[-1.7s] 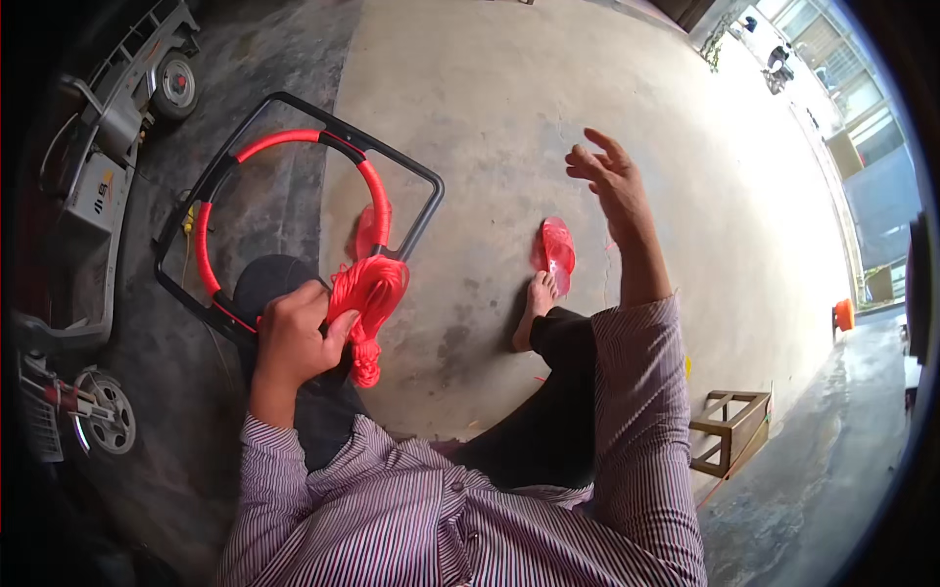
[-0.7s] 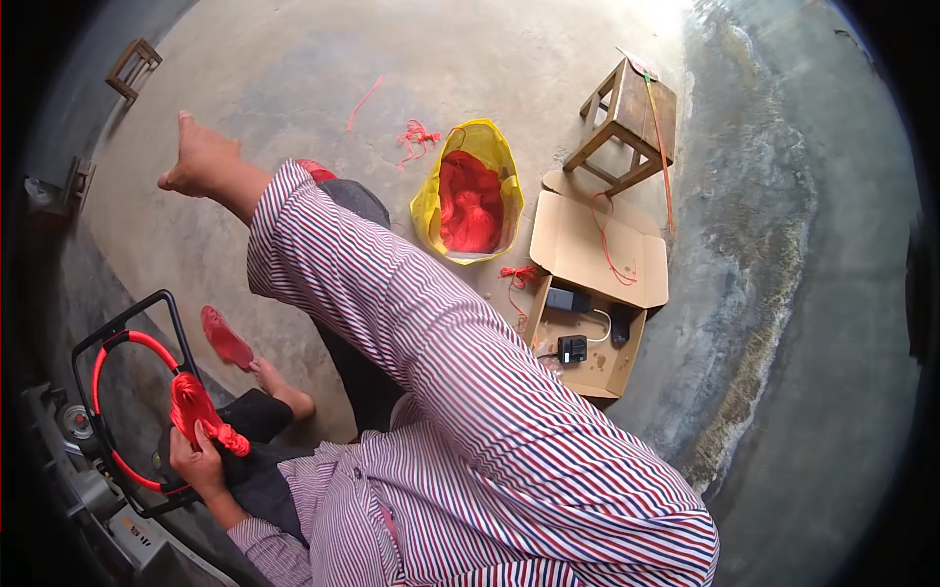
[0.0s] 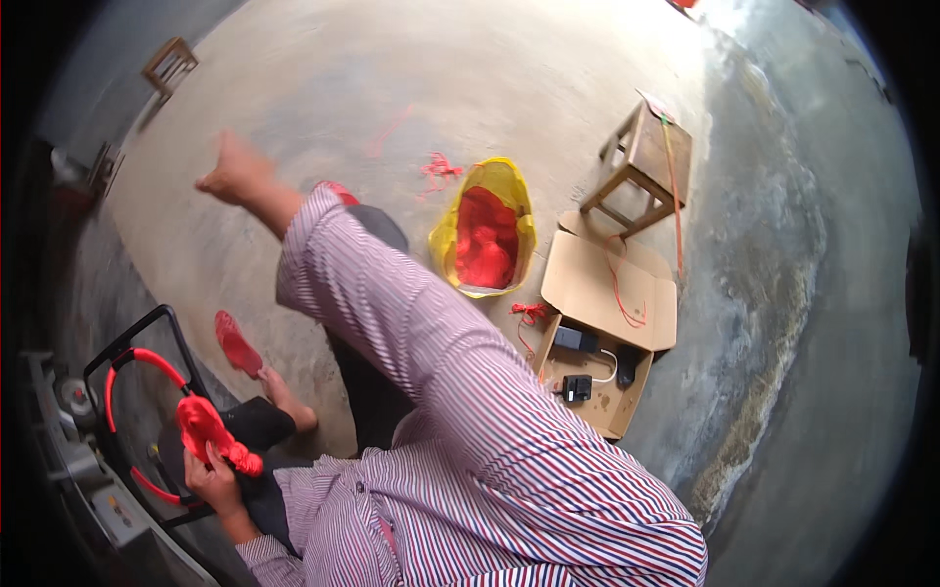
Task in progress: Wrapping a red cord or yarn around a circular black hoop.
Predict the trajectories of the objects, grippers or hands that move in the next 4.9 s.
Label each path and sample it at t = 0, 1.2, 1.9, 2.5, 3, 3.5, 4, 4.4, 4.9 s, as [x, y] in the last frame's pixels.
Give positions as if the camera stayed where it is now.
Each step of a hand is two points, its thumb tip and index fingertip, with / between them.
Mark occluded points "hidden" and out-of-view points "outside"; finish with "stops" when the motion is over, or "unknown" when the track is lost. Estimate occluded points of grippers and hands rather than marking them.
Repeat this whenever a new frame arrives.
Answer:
black square frame with red-wrapped hoop: [154, 423] [225, 460] [224, 457] [226, 453] [223, 455] [224, 458] stops
bundle of red cord: [211, 434] [306, 454] [307, 455] [310, 454] [308, 457] [306, 461] [302, 460] stops
left hand: [206, 444]/[199, 433] [317, 469]/[307, 479] [328, 480]/[314, 481] [328, 481]/[309, 478] [323, 484]/[307, 486] [319, 486]/[301, 480] [314, 485]/[298, 478] stops
right hand: [204, 187]/[234, 128] [208, 194]/[224, 158] [201, 216]/[214, 183] [198, 232]/[212, 197] [195, 237]/[208, 202] [201, 234]/[217, 198] stops

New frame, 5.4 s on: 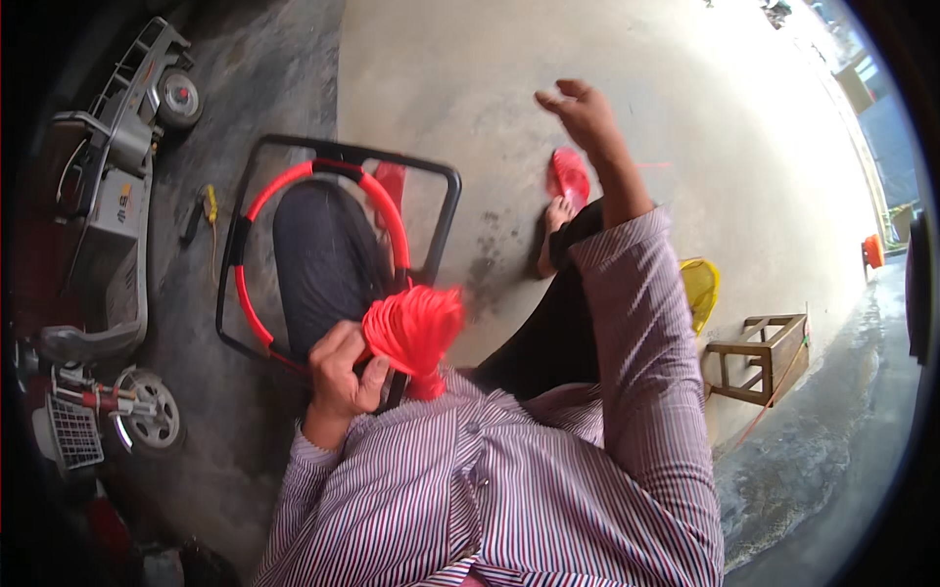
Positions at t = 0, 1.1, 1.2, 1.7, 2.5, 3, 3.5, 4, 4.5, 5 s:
black square frame with red-wrapped hoop: [326, 257] [285, 220] [281, 221] [279, 207] [275, 207] [276, 206] [277, 213] [315, 247] [309, 295] [314, 294]
bundle of red cord: [414, 332] [371, 270] [381, 270] [394, 277] [390, 271] [388, 268] [384, 271] [378, 284] [390, 295] [395, 308]
left hand: [389, 354]/[379, 336] [275, 274]/[285, 251] [292, 279]/[296, 255] [308, 285]/[306, 258] [301, 286]/[299, 258] [304, 286]/[305, 255] [315, 280]/[314, 254] [314, 284]/[312, 259] [314, 305]/[310, 288] [274, 309]/[268, 295]
right hand: [535, 94]/[558, 84] [546, 126]/[562, 101] [550, 137]/[564, 110] [527, 190]/[523, 136] [502, 237]/[472, 186] [505, 221]/[460, 184] [496, 220]/[459, 180] [498, 232]/[482, 172] [494, 226]/[478, 167] [494, 222]/[476, 165]

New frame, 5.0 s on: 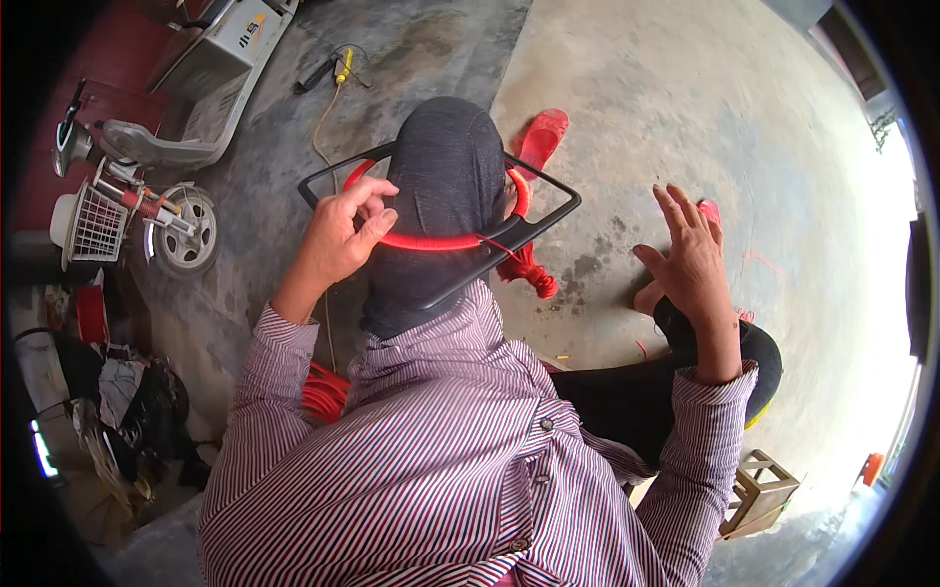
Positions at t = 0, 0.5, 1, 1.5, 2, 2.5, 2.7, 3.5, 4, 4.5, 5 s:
left hand: [396, 211]/[392, 191] [376, 209]/[378, 194] [369, 223]/[367, 191] [372, 229]/[364, 193] [376, 228]/[364, 187] [356, 228]/[346, 175] [357, 291]/[363, 256] [378, 367]/[372, 335] [382, 354]/[382, 328] [368, 359]/[366, 339] [350, 353]/[359, 335]
right hand: [646, 251]/[662, 190] [651, 235]/[659, 177] [649, 236]/[658, 178] [645, 241]/[658, 180] [642, 241]/[657, 183] [641, 240]/[656, 184] [641, 236]/[656, 181] [643, 227]/[651, 172] [464, 283]/[484, 215] [518, 242]/[534, 204] [529, 246]/[546, 208]

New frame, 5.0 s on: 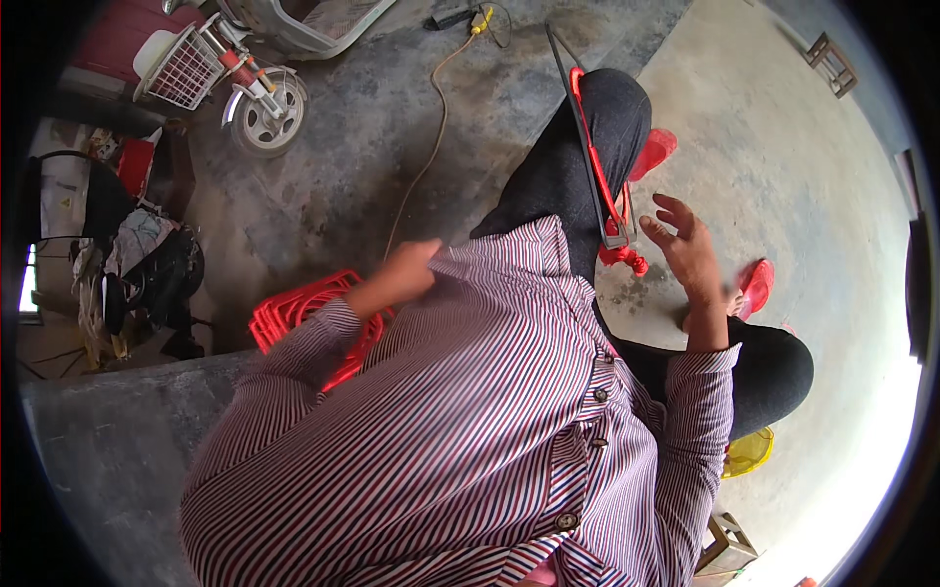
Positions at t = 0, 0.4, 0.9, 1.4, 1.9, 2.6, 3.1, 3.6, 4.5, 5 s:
left hand: [425, 266]/[440, 252] [426, 252]/[432, 241] [422, 231]/[430, 226] [427, 240]/[435, 242] [450, 252]/[441, 250] [499, 267]/[511, 220] [515, 305]/[530, 269] [456, 299]/[452, 302] [494, 285]/[490, 215] [489, 250]/[499, 228]
right hand: [640, 221]/[657, 199] [640, 225]/[654, 201] [642, 228]/[657, 206] [642, 230]/[657, 207] [639, 230]/[653, 207] [633, 237]/[646, 209] [629, 242]/[643, 211] [629, 248]/[641, 217] stops

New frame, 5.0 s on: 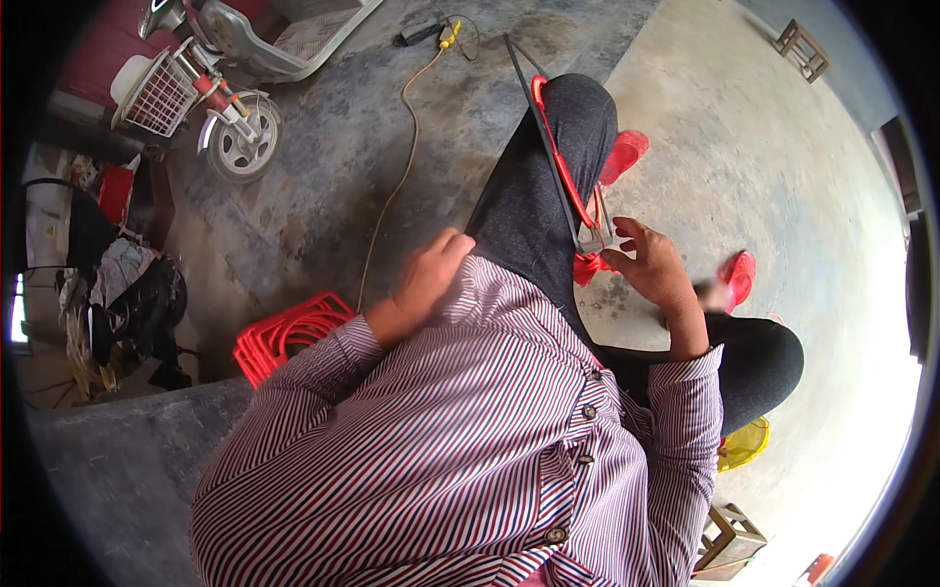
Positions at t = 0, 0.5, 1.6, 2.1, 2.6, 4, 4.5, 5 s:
left hand: [464, 265]/[472, 243] [504, 294]/[517, 285] [420, 232]/[432, 229] [407, 213]/[414, 216] [361, 165]/[363, 165] [792, 538]/[781, 581] [776, 513]/[752, 470] [835, 434]/[799, 402]
right hand: [606, 255]/[618, 223] [606, 252]/[618, 222] [589, 240]/[606, 223] [614, 227]/[614, 209] [628, 225]/[631, 209] [618, 259]/[633, 227] [615, 265]/[626, 232] [611, 262]/[622, 238]

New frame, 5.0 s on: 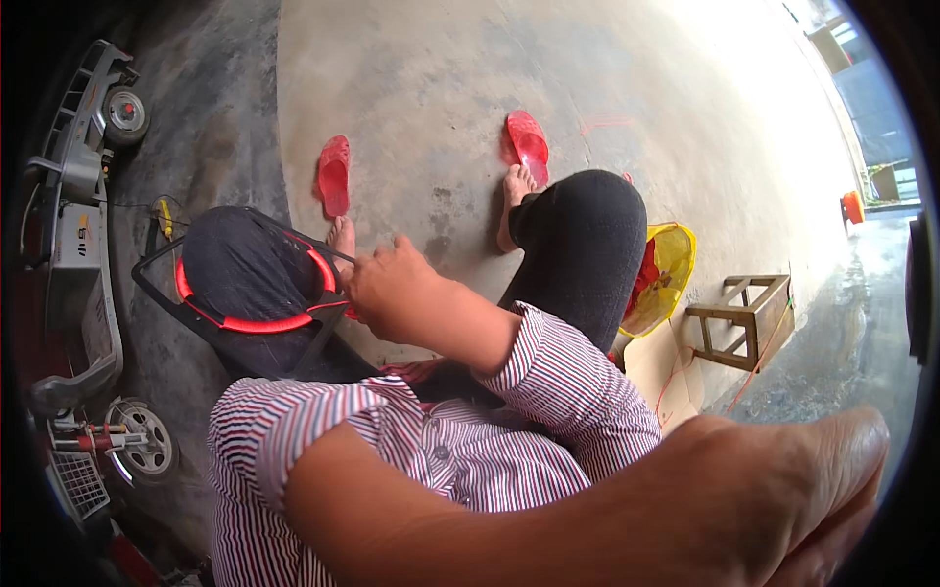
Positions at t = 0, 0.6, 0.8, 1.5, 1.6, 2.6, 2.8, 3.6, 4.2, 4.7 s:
left hand: outside/[509, 498] [568, 503]/[516, 418] [606, 487]/[560, 409] [649, 510]/[652, 453] [683, 531]/[677, 484] [686, 536]/[761, 527] [653, 542]/[733, 546] outside [544, 520]/[549, 497] [447, 394]/[448, 389]
right hand: [374, 307]/[364, 275] [378, 309]/[376, 278] [374, 304]/[367, 275] [377, 308]/[362, 262] [375, 305]/[360, 261] [408, 251]/[399, 203] [410, 254]/[402, 205] [414, 239]/[409, 192] [419, 240]/[412, 194] [407, 224]/[410, 175]

